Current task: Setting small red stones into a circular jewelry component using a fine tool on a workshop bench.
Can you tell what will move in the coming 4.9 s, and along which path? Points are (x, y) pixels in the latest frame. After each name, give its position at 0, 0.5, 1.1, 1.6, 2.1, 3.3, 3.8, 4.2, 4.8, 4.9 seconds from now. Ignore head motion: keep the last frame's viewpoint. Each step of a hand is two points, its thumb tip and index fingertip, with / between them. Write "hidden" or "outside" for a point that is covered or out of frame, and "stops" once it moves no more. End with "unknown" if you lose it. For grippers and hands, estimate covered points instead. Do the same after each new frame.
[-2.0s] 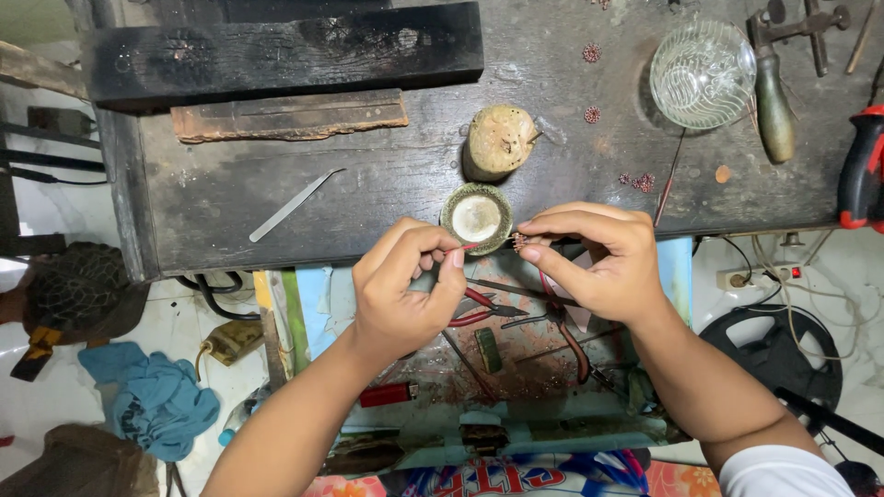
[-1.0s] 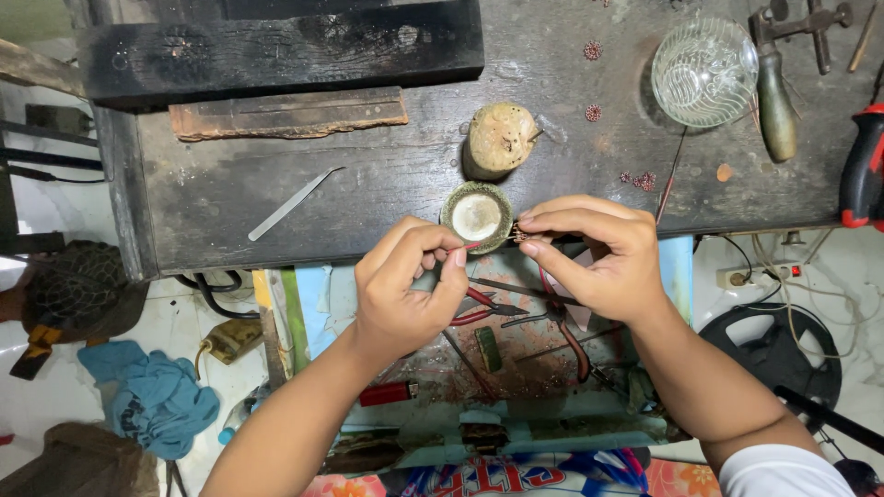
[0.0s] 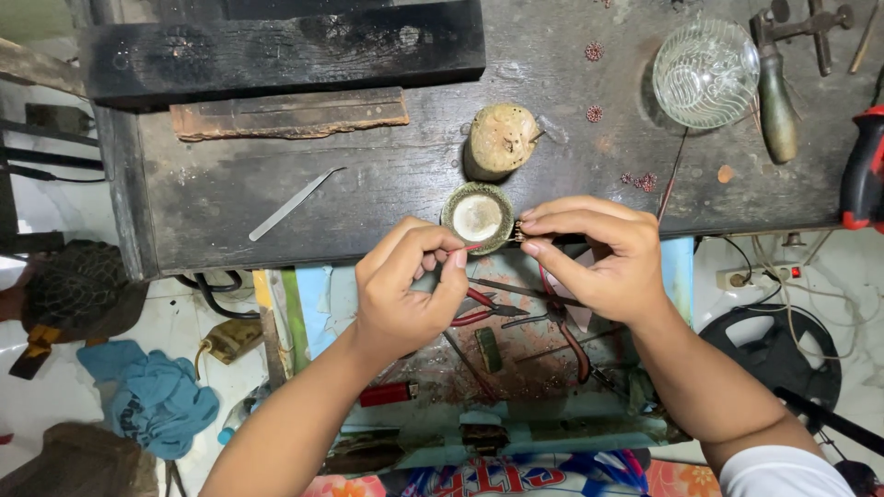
thin red-handled needle tool: (482, 246) (462, 228) (464, 222) (467, 227) (475, 243) (481, 245) (482, 245) (482, 246) (480, 245) (470, 236)
left hand: (459, 247)/(460, 250) (437, 233)/(441, 238) (439, 228)/(443, 234) (443, 230)/(446, 240) (448, 243)/(451, 250) (454, 245)/(458, 249) (456, 245)/(459, 247) (456, 247)/(460, 250) (452, 245)/(456, 249) (444, 238)/(447, 244)
right hand: (523, 239)/(526, 234) (524, 237)/(528, 230) (534, 225)/(538, 218) (532, 225)/(538, 215) (524, 236)/(528, 228) stops

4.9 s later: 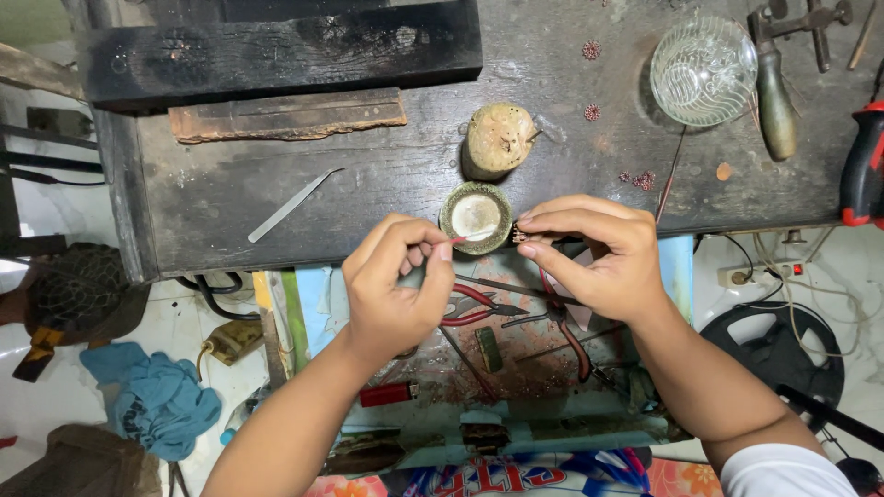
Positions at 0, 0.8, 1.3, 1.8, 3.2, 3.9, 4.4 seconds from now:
thin red-handled needle tool: (468, 236) (463, 225) (465, 228) (471, 244) (418, 180) stops
small green cup with white interior: (477, 217) (477, 217) (477, 217) (477, 217) (477, 217) (453, 222) (459, 226)
left hand: (442, 238)/(445, 244) (439, 228)/(442, 239) (442, 231)/(444, 241) (447, 243)/(449, 250) (495, 247)/(443, 190) (471, 244)/(430, 190) (479, 249)/(441, 197)
right hand: (520, 239)/(524, 231) (525, 234)/(528, 224) (522, 236)/(525, 225) (522, 238)/(526, 229) (536, 236)/(542, 227) stops

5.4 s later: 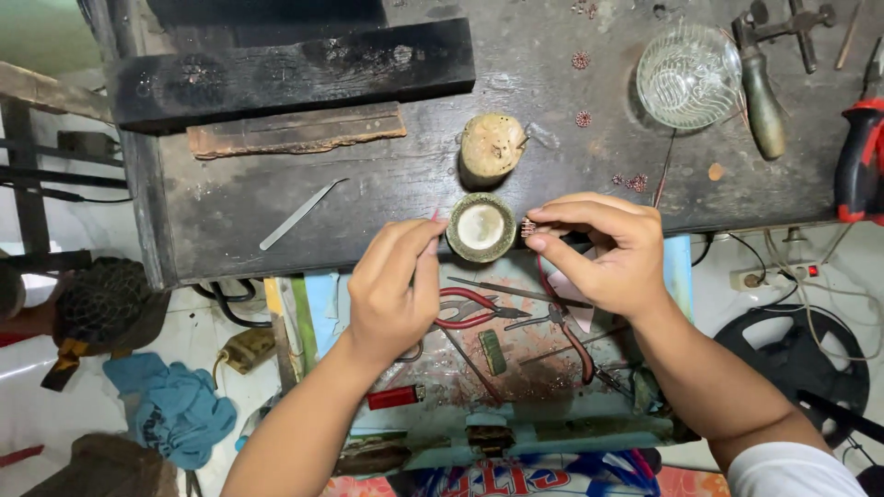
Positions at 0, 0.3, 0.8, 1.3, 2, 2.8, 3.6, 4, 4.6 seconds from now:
thin red-handled needle tool: (438, 213) (442, 219) (460, 226) (460, 227) (463, 226) stops
left hand: (434, 239)/(446, 226) (426, 228)/(438, 215) (449, 230)/(453, 228) (451, 229)/(454, 231) (452, 228)/(455, 232) (357, 274)/(321, 237) outside (271, 351)/(285, 326) (434, 236)/(412, 204)

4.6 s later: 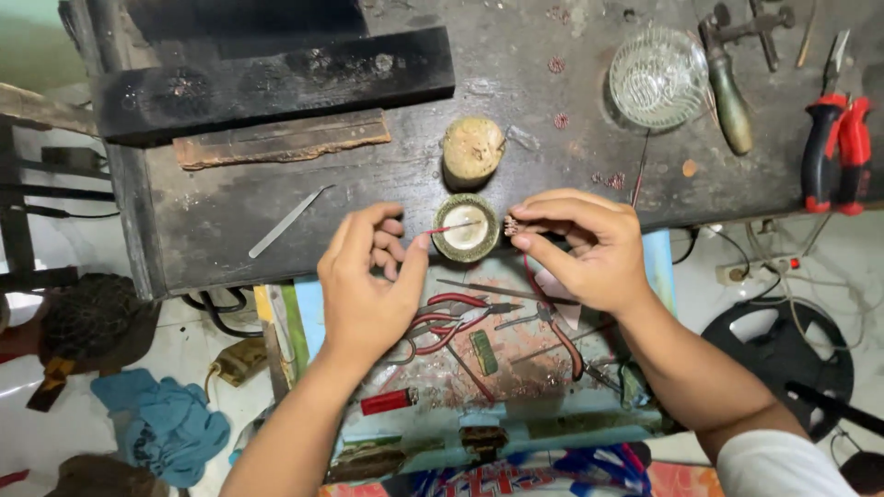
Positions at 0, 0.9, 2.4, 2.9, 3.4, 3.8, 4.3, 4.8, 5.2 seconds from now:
thin red-handled needle tool: (452, 228) (451, 226) (452, 236) (455, 239) stops
small round copper jewelry component: (511, 225) (512, 220) (502, 228) (498, 230) stops
left hand: (417, 240)/(395, 210) (419, 240)/(424, 241) (423, 243)/(427, 250) (421, 248)/(426, 255) (425, 248)/(428, 252) stops
right hand: (514, 233)/(520, 218) (514, 226)/(523, 215) (504, 229)/(507, 220) (502, 230)/(505, 222) (499, 235)/(501, 224) stops

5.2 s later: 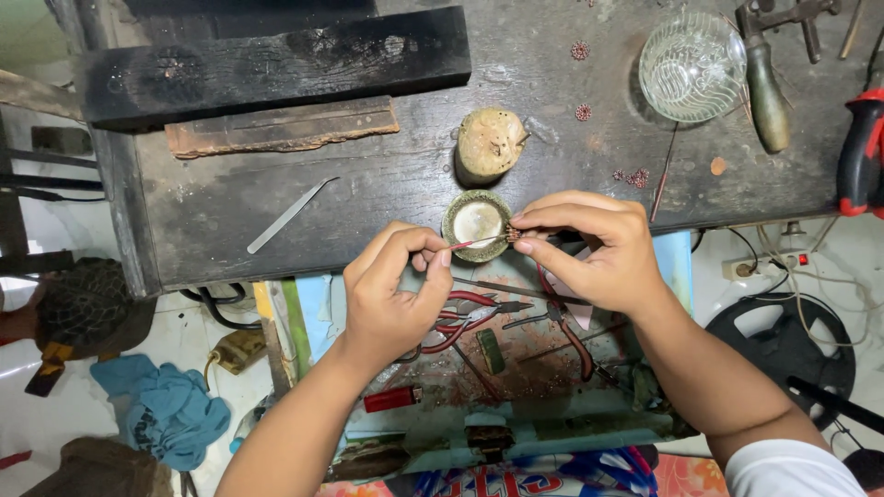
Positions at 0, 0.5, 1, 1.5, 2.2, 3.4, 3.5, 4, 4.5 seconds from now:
small round copper jewelry component: (512, 235) (513, 233) (514, 237) (514, 237) (514, 237) (530, 213) (528, 216) (519, 230) (517, 235)
right hand: (517, 236)/(517, 227) (517, 234)/(518, 226) (518, 237)/(520, 229) (518, 238)/(518, 230) (519, 235)/(519, 228) (533, 217)/(536, 206) (532, 219)/(535, 208) (521, 231)/(523, 223) (520, 236)/(520, 226)

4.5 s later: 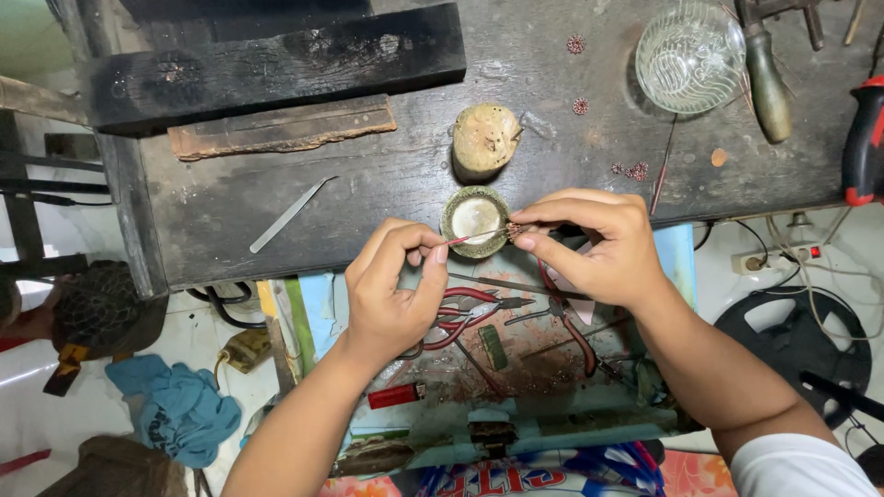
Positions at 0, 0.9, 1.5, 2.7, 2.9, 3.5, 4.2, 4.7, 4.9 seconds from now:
thin red-handled needle tool: (471, 237) (470, 236) (471, 237) (458, 223) (462, 225) (466, 233) (470, 239) stops
small round copper jewelry component: (514, 231) (513, 232) (512, 229) (521, 214) (521, 214) (519, 215) (513, 230) stops

